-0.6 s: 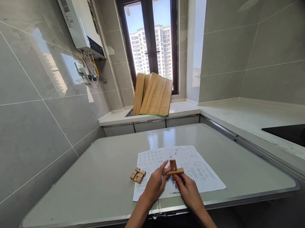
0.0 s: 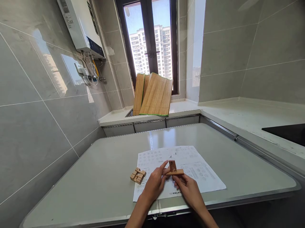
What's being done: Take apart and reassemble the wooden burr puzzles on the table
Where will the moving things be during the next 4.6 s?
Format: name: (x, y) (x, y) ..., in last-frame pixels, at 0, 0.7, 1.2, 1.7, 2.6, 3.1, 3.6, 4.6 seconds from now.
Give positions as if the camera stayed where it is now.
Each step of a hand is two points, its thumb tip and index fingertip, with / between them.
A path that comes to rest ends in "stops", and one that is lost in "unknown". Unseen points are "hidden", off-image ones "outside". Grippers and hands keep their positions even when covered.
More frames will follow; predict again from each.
left hand: (166, 176)/(168, 161) (166, 175)/(168, 160) (170, 177)/(166, 163) (162, 166)/(162, 172) (173, 176)/(175, 179) (174, 175)/(175, 180) (175, 178)/(175, 182) (169, 172)/(170, 177)
right hand: (174, 176)/(172, 176) (175, 175)/(172, 176) (179, 172)/(176, 173) (179, 173)/(176, 173) (173, 178)/(175, 181) (174, 178)/(175, 182) (174, 178)/(174, 178) (177, 177)/(175, 178)

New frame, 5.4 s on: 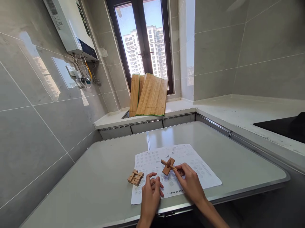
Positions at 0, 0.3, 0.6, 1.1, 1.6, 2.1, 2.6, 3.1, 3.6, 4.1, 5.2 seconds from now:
dark wooden cross puzzle: (168, 166) (178, 153) (183, 147) (184, 147) stops
left hand: (160, 176)/(159, 176) (159, 187)/(161, 190) (156, 185)/(158, 189) (155, 185)/(157, 189) (155, 185)/(157, 189) (154, 185)/(157, 189) (155, 185)/(157, 189) (154, 185)/(157, 189) (155, 185)/(157, 189) (155, 185)/(157, 189) (140, 176)/(135, 169)
right hand: (175, 169)/(174, 171) (182, 150)/(183, 153) (187, 146)/(188, 149) (187, 145)/(189, 148) (187, 169)/(187, 166) (184, 175)/(183, 175) stops

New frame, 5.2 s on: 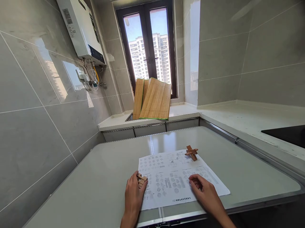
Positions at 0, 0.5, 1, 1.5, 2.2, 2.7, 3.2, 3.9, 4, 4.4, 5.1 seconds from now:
light notched wooden puzzle piece: (139, 179) (169, 193) (170, 195) (165, 192) (163, 192) (166, 194) (166, 195) (167, 196) (166, 196) (167, 197) (163, 193)
light notched wooden puzzle piece: (144, 181) (177, 190) (178, 190) (182, 182) (174, 179) (168, 190) (167, 191) (166, 192) (166, 192) (166, 191) (161, 189)
light notched wooden puzzle piece: (141, 181) (173, 191) (174, 193) (172, 197) (172, 197) (172, 197) (172, 197) (172, 197) (172, 197) (172, 197) (172, 193)
left hand: (145, 180)/(140, 172) (179, 200)/(173, 177) (182, 203)/(170, 180) (171, 203)/(164, 183) (169, 201)/(161, 181) (172, 205)/(165, 184) (172, 207)/(167, 184) (172, 207)/(167, 185) (173, 208)/(167, 186) (173, 208)/(167, 187) (169, 202)/(161, 183)
right hand: (190, 180)/(189, 182) (189, 181)/(189, 182) (181, 201)/(180, 192) (183, 190)/(183, 184) (181, 181)/(176, 176) (176, 190)/(170, 186) (174, 191)/(169, 187) (174, 192)/(168, 189) (174, 192)/(169, 189) (174, 192)/(169, 188) (178, 195)/(177, 192)

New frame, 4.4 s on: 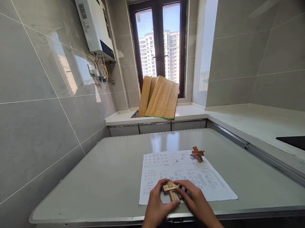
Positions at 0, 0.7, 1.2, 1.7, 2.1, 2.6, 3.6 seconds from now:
light notched wooden puzzle piece: (172, 192) (168, 188) (169, 190) (171, 192) (170, 191) (171, 191) (205, 165)
light notched wooden puzzle piece: (171, 187) (166, 184) (168, 186) (167, 188) (167, 188) (168, 191) (205, 165)
light notched wooden puzzle piece: (179, 195) (178, 189) (175, 189) (170, 189) (170, 188) (171, 190) (205, 164)
left hand: (177, 203)/(172, 183) (174, 198)/(166, 179) (173, 200)/(169, 181) (176, 204)/(172, 182) (177, 204)/(170, 180) (177, 207)/(171, 180) (174, 196)/(173, 187)
right hand: (178, 189)/(173, 184) (182, 192)/(181, 189) (179, 190)/(173, 186) (175, 192)/(169, 188) (176, 187)/(172, 183) (175, 184)/(178, 197) (208, 165)/(213, 170)

